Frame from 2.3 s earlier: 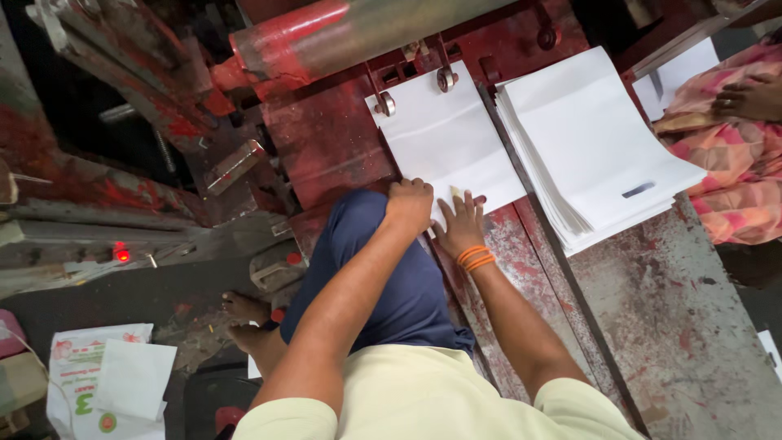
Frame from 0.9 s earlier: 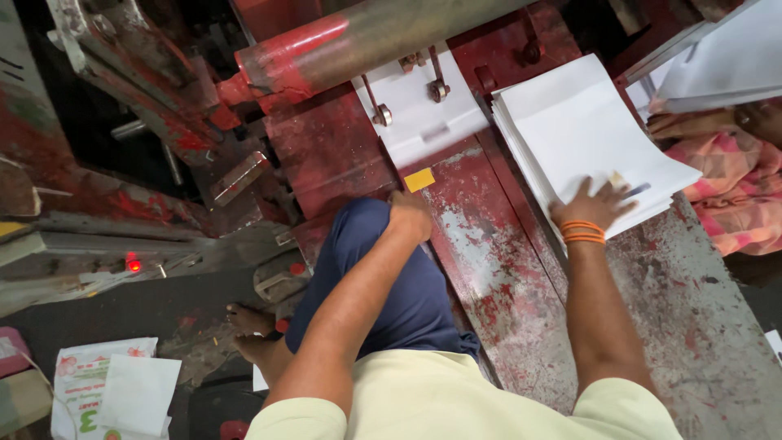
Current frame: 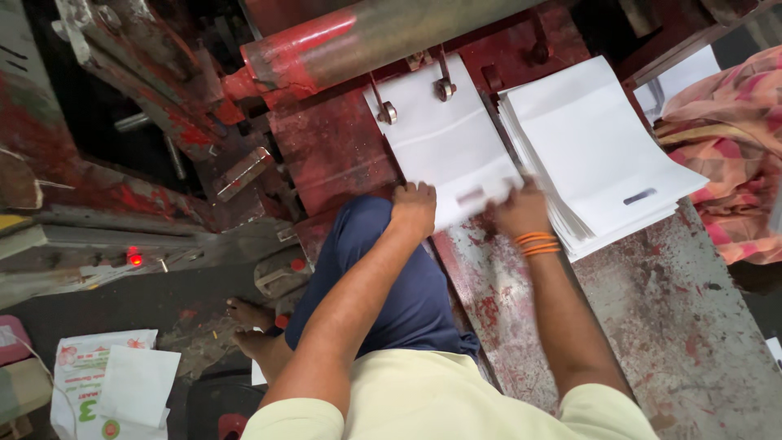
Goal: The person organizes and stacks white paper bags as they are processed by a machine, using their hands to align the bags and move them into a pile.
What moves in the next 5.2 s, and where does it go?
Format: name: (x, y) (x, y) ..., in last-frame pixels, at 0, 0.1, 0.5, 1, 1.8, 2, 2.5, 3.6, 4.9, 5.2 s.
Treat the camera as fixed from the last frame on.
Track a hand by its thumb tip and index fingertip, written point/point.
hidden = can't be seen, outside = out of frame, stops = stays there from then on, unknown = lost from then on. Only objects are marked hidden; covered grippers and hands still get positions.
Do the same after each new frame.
white paper bag: (444, 143) (425, 104) hidden hidden hidden hidden hidden hidden hidden hidden
white paper bag: (595, 143) (593, 140) (495, 160) (447, 149) hidden hidden hidden hidden hidden hidden
white paper bag: hidden hidden (597, 140) (597, 140) (450, 153) (449, 152) hidden hidden hidden hidden
white paper bag: hidden hidden hidden hidden (592, 142) (592, 142) (518, 148) hidden hidden hidden
white paper bag: hidden hidden hidden hidden hidden hidden (599, 138) (510, 159) hidden hidden
white paper bag: hidden hidden hidden hidden hidden hidden hidden (601, 142) (451, 155) (439, 131)
left hand: (423, 216)/(425, 194) (423, 224)/(425, 218) (432, 213)/(434, 200) (421, 222)/(416, 207) (426, 214)/(425, 199) (420, 215)/(413, 187) (431, 220)/(435, 199) (430, 218)/(429, 214) (429, 220)/(426, 201) (427, 229)/(428, 217)
right hand: (489, 203)/(507, 186) (538, 193)/(578, 173) (468, 233)/(488, 217) (487, 203)/(501, 177) (433, 239)/(444, 210) (461, 214)/(474, 187) (491, 220)/(514, 202) (477, 235)/(493, 218) (435, 226)/(444, 206) (512, 182)/(545, 164)

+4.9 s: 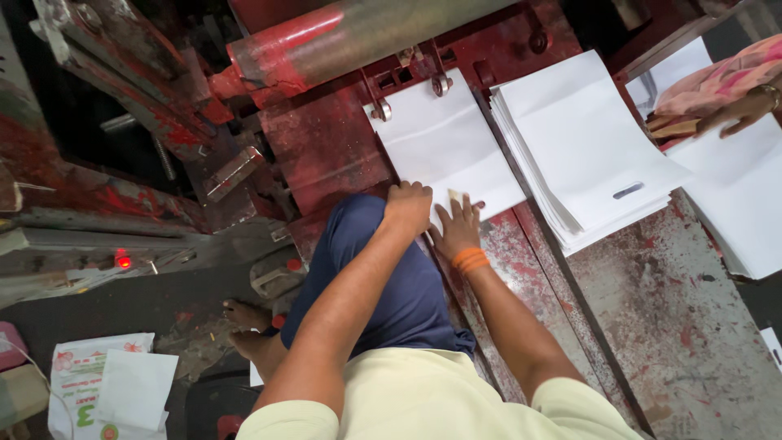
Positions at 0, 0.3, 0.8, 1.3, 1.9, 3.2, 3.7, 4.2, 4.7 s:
white paper bag: (445, 153) (432, 129) hidden hidden hidden hidden hidden hidden hidden
white paper bag: (585, 137) (585, 137) (481, 166) (438, 143) hidden hidden hidden hidden hidden
white paper bag: hidden hidden (588, 134) (588, 134) (466, 170) hidden hidden hidden hidden
white paper bag: hidden hidden hidden hidden (586, 132) (442, 145) hidden hidden hidden
white paper bag: hidden hidden hidden hidden hidden (587, 136) (548, 145) (444, 148) (396, 63)
white paper bag: hidden hidden hidden hidden hidden hidden hidden (588, 139) (571, 140)
left hand: (424, 218)/(421, 199) (422, 228)/(423, 216) (435, 211)/(433, 194) (419, 208)/(419, 183) (430, 212)/(432, 188) (427, 217)/(418, 185) (425, 214)/(427, 209) (427, 211)/(430, 165) (427, 225)/(422, 219)
right hand: (430, 225)/(439, 204) (507, 178)/(539, 160) (455, 243)/(472, 225) (481, 194)/(499, 173) (448, 247)/(466, 228) (432, 219)/(440, 196) (517, 203)/(544, 187) (432, 232)/(442, 207) (531, 201)/(561, 186)

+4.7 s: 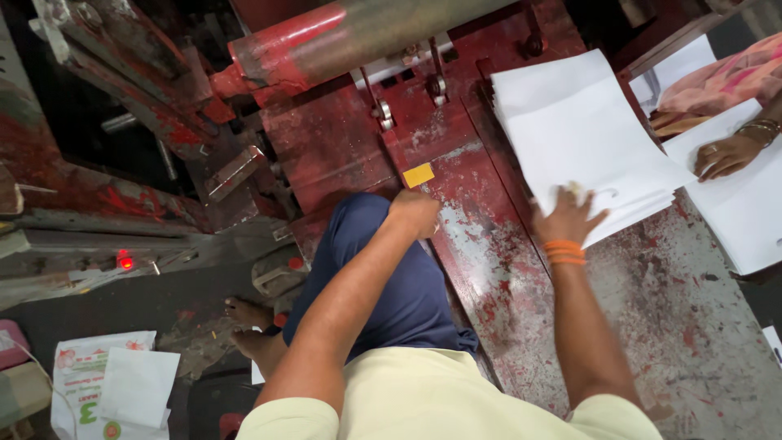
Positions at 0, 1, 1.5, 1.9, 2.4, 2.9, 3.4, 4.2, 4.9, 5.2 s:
white paper bag: (575, 142) (406, 69) hidden hidden hidden hidden hidden hidden hidden hidden
white paper bag: hidden (586, 140) (455, 158) (417, 95) hidden hidden hidden hidden hidden hidden
white paper bag: hidden hidden (592, 140) (585, 134) (461, 170) (427, 113) hidden hidden hidden hidden
white paper bag: hidden hidden hidden hidden (588, 135) (591, 138) (466, 172) hidden hidden hidden
white paper bag: hidden hidden hidden hidden hidden hidden (587, 135) (543, 151) (438, 137) hidden
white paper bag: hidden hidden hidden hidden hidden hidden hidden hidden (589, 139) (561, 149)
left hand: (429, 224)/(424, 219) (430, 221)/(428, 214) (434, 212)/(430, 192) (428, 222)/(423, 215) (434, 215)/(430, 207) (423, 222)/(424, 217) (433, 219)/(429, 208) (428, 217)/(427, 213) (423, 234)/(419, 219) (426, 217)/(426, 214)
right hand: (534, 202)/(564, 188) (545, 204)/(581, 188) (437, 237)/(445, 216) (541, 191)/(578, 172) (447, 252)/(463, 234) (526, 186)/(560, 171) (456, 250)/(465, 232) (501, 210)/(525, 196) (498, 191)/(517, 179) (517, 205)/(540, 188)

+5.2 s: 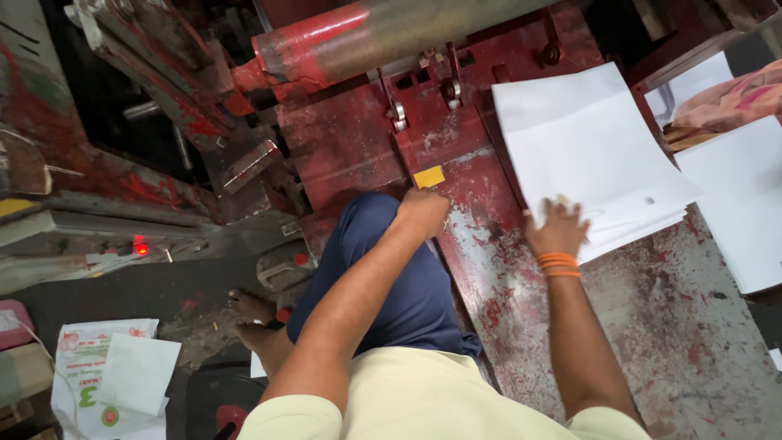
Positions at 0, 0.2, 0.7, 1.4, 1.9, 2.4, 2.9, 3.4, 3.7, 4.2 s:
white paper bag: (574, 158) (508, 168) (457, 152) hidden hidden hidden hidden hidden hidden hidden
white paper bag: hidden (607, 150) (607, 150) (472, 174) (430, 99) hidden hidden hidden hidden hidden
white paper bag: hidden hidden hidden (602, 148) (597, 146) (474, 170) (441, 117) hidden hidden hidden
white paper bag: hidden hidden hidden hidden hidden (604, 148) (605, 150) (482, 176) (464, 146) hidden
white paper bag: hidden hidden hidden hidden hidden hidden hidden (607, 150) (607, 150) (554, 155)
left hand: (435, 220)/(435, 216) (435, 218)/(438, 208) (426, 225)/(425, 211) (441, 220)/(439, 205) (427, 225)/(429, 222) (445, 221)/(442, 209) (430, 230)/(433, 224) (445, 220)/(441, 209) (433, 215)/(431, 187) (441, 220)/(442, 210)
right hand: (526, 211)/(550, 196) (477, 240)/(488, 222) (481, 210)/(496, 183) (450, 247)/(466, 232) (531, 200)/(575, 180) (450, 250)/(458, 234) (528, 203)/(580, 177) (451, 253)/(462, 234) (448, 222)/(460, 195) (511, 218)/(534, 203)

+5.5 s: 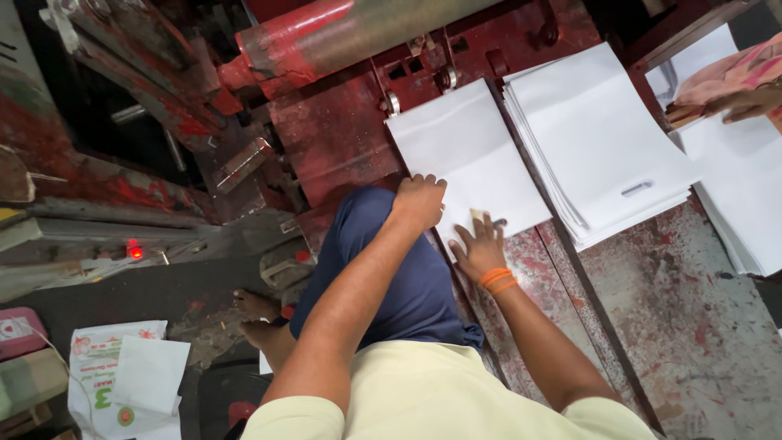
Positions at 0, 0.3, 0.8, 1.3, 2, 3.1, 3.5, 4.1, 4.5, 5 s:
white paper bag: (467, 167) (454, 140) hidden hidden hidden hidden hidden hidden hidden hidden
white paper bag: (598, 133) (598, 133) (544, 148) (455, 140) hidden hidden hidden hidden hidden hidden
white paper bag: hidden hidden hidden (600, 137) (483, 166) hidden hidden hidden hidden hidden
white paper bag: hidden hidden hidden hidden hidden (471, 167) (450, 137) hidden hidden hidden
white paper bag: hidden hidden hidden hidden hidden (607, 130) (607, 130) (481, 170) (452, 142) hidden
white paper bag: hidden hidden hidden hidden hidden hidden hidden (609, 134) (609, 134) (513, 147)
right hand: (450, 243)/(460, 226) (456, 209)/(467, 185) (498, 219)/(520, 199) (447, 218)/(459, 189) (462, 241)/(478, 222) (444, 234)/(452, 216) (494, 182)/(513, 158) (456, 237)/(473, 221) (489, 189)/(506, 166) (487, 221)/(507, 205)

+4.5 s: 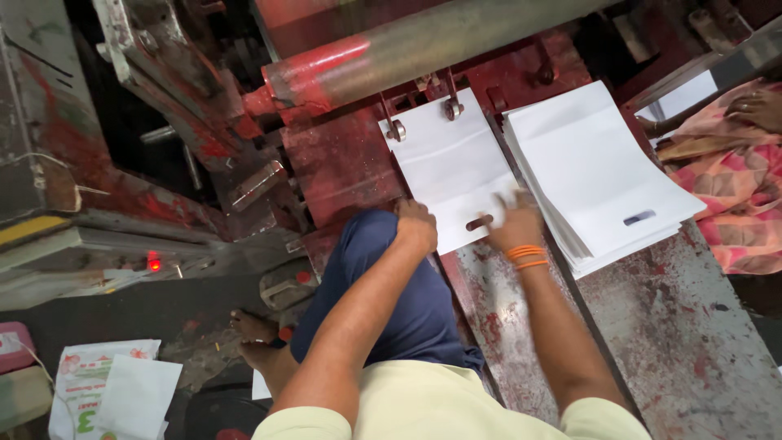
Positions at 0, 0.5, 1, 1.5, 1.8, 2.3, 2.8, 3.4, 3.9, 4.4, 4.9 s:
white paper bag: (598, 166) (507, 176) (454, 164) hidden hidden hidden hidden hidden hidden hidden hidden
white paper bag: hidden (599, 165) (599, 165) (509, 171) (458, 177) (417, 108) hidden hidden hidden hidden hidden
white paper bag: hidden hidden hidden (594, 163) (594, 163) (586, 159) (459, 187) (415, 98) hidden hidden hidden
white paper bag: hidden hidden hidden hidden hidden hidden (588, 164) (577, 169) (455, 176) (418, 102) hidden
white paper bag: hidden hidden hidden hidden hidden hidden hidden hidden (590, 168) (590, 161) (450, 177)
left hand: (426, 237)/(424, 223) (434, 230)/(435, 225) (432, 228)/(432, 217) (435, 227)/(434, 222) (435, 229)/(429, 213) (434, 233)/(433, 230) (438, 228)/(432, 204) (436, 233)/(433, 229) (433, 235)/(431, 213) (432, 242)/(430, 233) (462, 228)/(458, 215)
right hand: (484, 215)/(500, 194) (483, 245)/(501, 230) (467, 222)/(479, 201) (481, 241)/(497, 228) (439, 246)/(448, 229) (549, 215)/(588, 198) (443, 259)/(450, 241) (536, 219)/(566, 204) (436, 255)/(445, 235) (547, 223)/(581, 199) (445, 249)/(451, 229)

